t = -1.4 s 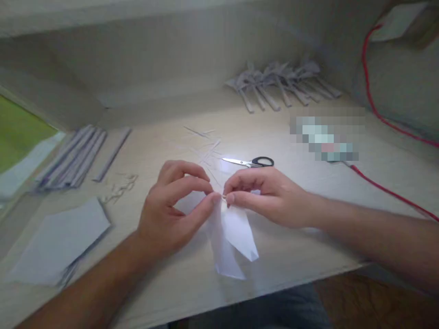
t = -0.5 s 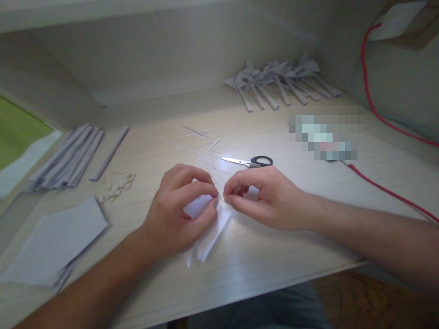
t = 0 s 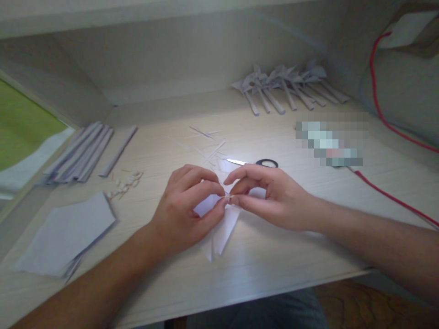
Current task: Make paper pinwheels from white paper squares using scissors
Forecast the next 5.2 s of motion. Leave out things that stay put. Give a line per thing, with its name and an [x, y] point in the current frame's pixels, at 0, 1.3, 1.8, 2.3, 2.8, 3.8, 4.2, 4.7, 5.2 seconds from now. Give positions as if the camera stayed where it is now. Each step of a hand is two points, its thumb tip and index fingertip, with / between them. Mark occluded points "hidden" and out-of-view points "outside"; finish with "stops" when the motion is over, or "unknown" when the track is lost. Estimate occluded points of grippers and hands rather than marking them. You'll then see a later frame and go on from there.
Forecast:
white paper pinwheel: [222, 215] [215, 200] [218, 204] [220, 201] [219, 208] [217, 211] [217, 211] [216, 206] [215, 215]
left hand: [221, 198]/[225, 196] [205, 181]/[205, 179] [212, 191]/[222, 192] [214, 195]/[225, 195] [214, 193]/[228, 195] [211, 194]/[218, 193] [213, 200]/[222, 200] [211, 192]/[215, 190] [215, 197]/[222, 199]
right hand: [235, 200]/[226, 187] [238, 200]/[228, 201] [237, 194]/[228, 195] [240, 193]/[231, 195] [240, 195]/[230, 199] [236, 196]/[226, 198] [232, 200]/[226, 197] [233, 201]/[225, 198] [237, 210]/[223, 210]

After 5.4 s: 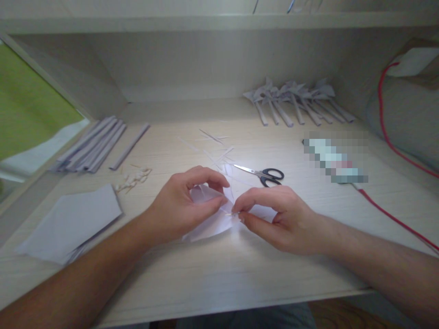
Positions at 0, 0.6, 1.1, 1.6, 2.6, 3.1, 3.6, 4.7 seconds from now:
white paper pinwheel: [222, 216] [223, 190] [225, 195] [227, 195] [231, 196] stops
left hand: [223, 198]/[229, 189] [206, 176]/[208, 175] [217, 182]/[219, 173] [215, 184]/[223, 181] [224, 196]/[231, 198] [224, 197]/[234, 201] [225, 198]/[240, 201] [225, 197]/[227, 201]
right hand: [246, 216]/[236, 217] [248, 202]/[241, 201] [247, 211]/[240, 213] [245, 206]/[238, 206] [246, 205]/[240, 205] [247, 207]/[240, 208] [246, 207]/[238, 207] [243, 207]/[239, 209]

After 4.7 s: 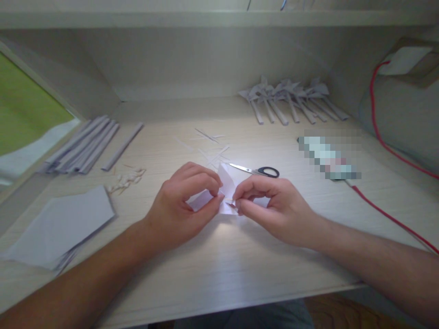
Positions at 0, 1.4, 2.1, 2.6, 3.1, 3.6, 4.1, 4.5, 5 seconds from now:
white paper pinwheel: [227, 196] [224, 197] [223, 201] [226, 195] [224, 192] [226, 195] [225, 198] [224, 202] [221, 205]
left hand: [220, 196]/[222, 200] [222, 197]/[220, 192] [215, 193]/[221, 195] [217, 184]/[206, 178] [209, 188]/[214, 187] [222, 194]/[228, 196] [219, 193]/[230, 194] [223, 197]/[230, 195] [221, 199]/[223, 197]
right hand: [238, 205]/[235, 206] [240, 206]/[228, 203] [237, 205]/[228, 197] [236, 198]/[234, 196] [234, 194]/[236, 192] [235, 203]/[233, 200] [234, 202]/[232, 200] [235, 203]/[232, 201] [239, 203]/[232, 205]

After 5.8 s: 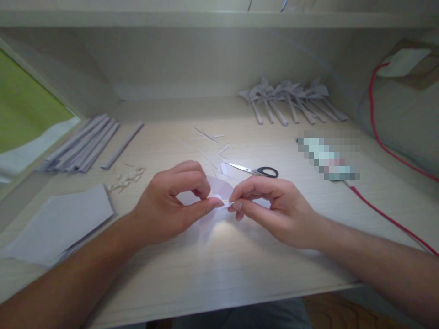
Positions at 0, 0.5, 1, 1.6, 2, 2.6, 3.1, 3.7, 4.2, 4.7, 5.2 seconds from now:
left hand: [219, 199]/[204, 205] [219, 200]/[207, 203] [220, 203]/[207, 207] [221, 204]/[220, 207] [221, 206]/[221, 208] [217, 204]/[224, 205] [214, 201]/[223, 203] [215, 201]/[226, 202] [216, 201]/[228, 201] [218, 202]/[221, 206] [216, 202]/[223, 204]

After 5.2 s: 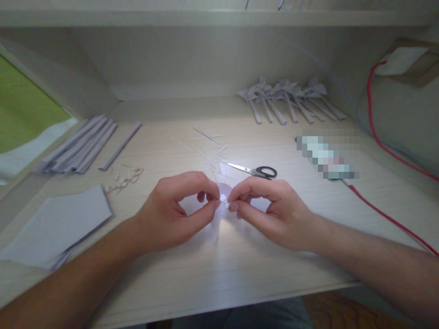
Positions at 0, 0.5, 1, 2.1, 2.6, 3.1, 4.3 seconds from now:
white paper pinwheel: [222, 205] [220, 199] [228, 182] [229, 179] [230, 181] [235, 183] [238, 188]
left hand: [214, 203]/[221, 205] [212, 196]/[219, 194] [222, 187]/[232, 185] [215, 172]/[230, 172] [224, 181]/[228, 169] [231, 191]/[233, 172] [222, 189]/[229, 185]
right hand: [236, 206]/[229, 206] [235, 204]/[230, 201] [245, 187]/[246, 184] [245, 192]/[246, 192] [246, 190]/[244, 189] [245, 191]/[242, 196] [240, 189]/[244, 186]

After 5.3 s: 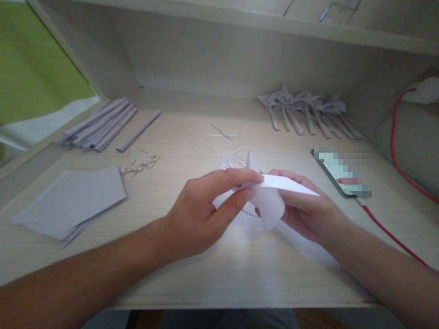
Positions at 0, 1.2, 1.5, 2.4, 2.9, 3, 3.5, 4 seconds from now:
white paper pinwheel: [267, 192] [263, 193] [261, 192] [264, 194] [263, 194] [262, 193] [250, 197] [243, 198]
left hand: [250, 193]/[265, 180] [250, 194]/[252, 195] [251, 197]/[246, 201] [258, 201]/[245, 202] [247, 199]/[244, 205] [245, 197]/[243, 204] [242, 200]/[245, 209] [240, 202]/[245, 213]
right hand: [273, 192]/[268, 189] [265, 199]/[264, 194] [263, 200]/[262, 196] [262, 202]/[262, 198] [262, 201]/[262, 197] [261, 201]/[261, 198] [251, 203]/[253, 203] [247, 203]/[250, 205]

